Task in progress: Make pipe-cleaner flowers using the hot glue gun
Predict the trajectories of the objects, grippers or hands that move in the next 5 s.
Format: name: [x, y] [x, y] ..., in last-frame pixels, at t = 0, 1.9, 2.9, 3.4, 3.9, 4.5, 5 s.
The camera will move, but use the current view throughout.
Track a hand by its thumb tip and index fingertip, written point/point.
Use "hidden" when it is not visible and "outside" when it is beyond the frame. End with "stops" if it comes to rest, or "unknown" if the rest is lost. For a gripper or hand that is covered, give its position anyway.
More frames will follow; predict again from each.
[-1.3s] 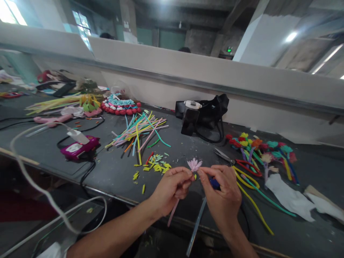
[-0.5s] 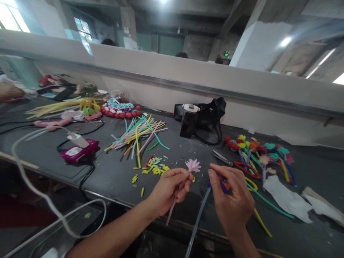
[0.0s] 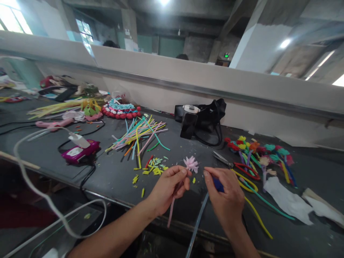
pink pipe-cleaner flower: [190, 166] [178, 155] [184, 160] [185, 160] [185, 161] [181, 157] [178, 154]
blue hot glue gun: [218, 185] [246, 177] [210, 190] [211, 189] [218, 187] [227, 184] [217, 187]
left hand: [189, 169]/[191, 175] [178, 161]/[180, 165] [183, 165]/[185, 169] [184, 165]/[186, 170] [184, 165]/[186, 170] [180, 162]/[183, 167] [178, 160]/[180, 164]
right hand: [207, 173]/[205, 170] [236, 181]/[237, 179] [202, 196]/[204, 196] [203, 197]/[208, 199] unknown

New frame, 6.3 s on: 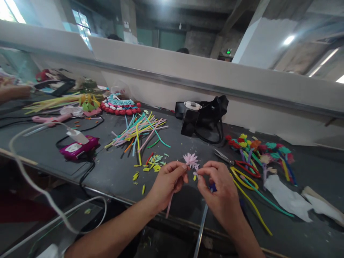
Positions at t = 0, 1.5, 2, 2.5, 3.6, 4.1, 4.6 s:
pink pipe-cleaner flower: [190, 161] [194, 166] [193, 166] [187, 158] [184, 157] [186, 159] [186, 158]
blue hot glue gun: [214, 186] [214, 186] [214, 186] [218, 180] [229, 186] [211, 189] [211, 189]
left hand: [188, 165]/[189, 171] [193, 173]/[193, 177] [193, 172]/[193, 178] [186, 164]/[188, 170] [183, 163]/[185, 168] [185, 164]/[188, 171] [185, 164]/[188, 170]
right hand: [203, 176]/[199, 174] [202, 172]/[200, 174] [201, 172]/[200, 170] [221, 178]/[219, 169] [216, 187]/[216, 180] [200, 190]/[206, 179] [200, 190]/[207, 179]

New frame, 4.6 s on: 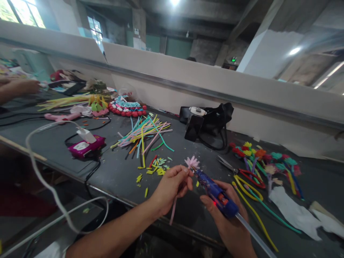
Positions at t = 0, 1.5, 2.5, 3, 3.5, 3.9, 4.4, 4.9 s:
pink pipe-cleaner flower: [191, 163] [191, 164] [185, 157] [188, 160] [194, 166] [197, 169] [198, 170] [194, 165]
blue hot glue gun: [218, 196] [216, 206] [220, 194] stops
left hand: [190, 169]/[192, 175] [189, 169]/[191, 175] [184, 162]/[185, 168] [187, 165]/[189, 172] [192, 170]/[192, 177] [195, 174]/[194, 182] [197, 176]/[195, 183] [192, 170]/[196, 176]
right hand: [204, 196]/[211, 186] [201, 203]/[210, 187] [209, 186]/[208, 177] [184, 187]/[181, 185] [202, 180]/[198, 178] [202, 177]/[204, 175] [204, 176]/[206, 177] [208, 181]/[211, 179]

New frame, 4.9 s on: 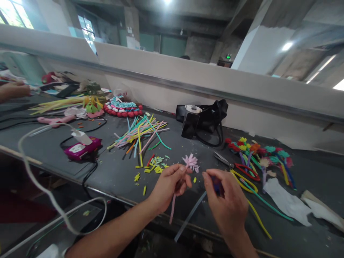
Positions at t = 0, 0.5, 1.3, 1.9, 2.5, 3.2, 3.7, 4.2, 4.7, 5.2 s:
pink pipe-cleaner flower: [190, 162] [187, 158] [203, 153] [203, 153] [200, 156] [195, 157] [194, 164] [189, 170] [198, 161] [205, 160]
left hand: [187, 166]/[192, 172] [189, 167]/[186, 168] [182, 165]/[176, 176] [191, 169]/[189, 177] [186, 165]/[188, 169] [188, 167]/[184, 177] [189, 169]/[185, 177] [183, 177]/[183, 183] [181, 177]/[178, 185] [185, 169]/[174, 181]
right hand: [203, 176]/[205, 174] [186, 183]/[194, 179] [197, 175]/[196, 180] [200, 173]/[194, 177] [197, 176]/[193, 180] [194, 181]/[192, 189] [190, 184]/[187, 192] [187, 190]/[183, 201] [194, 185]/[191, 193] [204, 184]/[205, 193]

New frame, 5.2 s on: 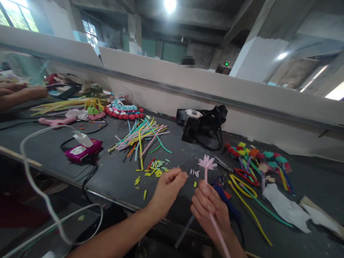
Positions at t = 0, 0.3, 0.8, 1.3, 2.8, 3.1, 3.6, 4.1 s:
pink pipe-cleaner flower: [207, 164] [204, 164] [195, 162] [188, 165] [189, 163] [184, 162] stops
blue hot glue gun: [221, 194] [221, 194] [221, 194] [221, 194] hidden hidden [219, 191] [224, 233]
left hand: [187, 173]/[176, 185] [187, 183]/[187, 179] [193, 175]/[194, 173] [194, 175]/[191, 179] [192, 174]/[189, 176] [188, 171]/[184, 176] [185, 168]/[181, 173] [187, 169]/[182, 173]
right hand: [206, 188]/[207, 197] [205, 189]/[204, 197] [193, 183]/[189, 189] [188, 185]/[184, 193] [213, 180]/[212, 185] [210, 182]/[212, 191] [221, 196]/[226, 178] [228, 188]/[229, 174]

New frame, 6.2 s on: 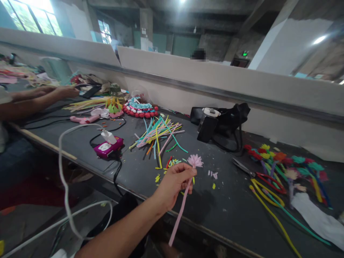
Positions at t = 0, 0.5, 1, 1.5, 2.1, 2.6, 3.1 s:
pink pipe-cleaner flower: [195, 162] [201, 165] [219, 202] [217, 180] [198, 157] [194, 158] [207, 167]
blue hot glue gun: hidden hidden hidden hidden hidden [183, 247] [240, 241]
left hand: [197, 171]/[192, 174] [203, 175]/[197, 179] [219, 209]/[212, 211] [217, 187]/[206, 188] [197, 166]/[191, 170] [195, 164]/[188, 170] [206, 174]/[199, 178]

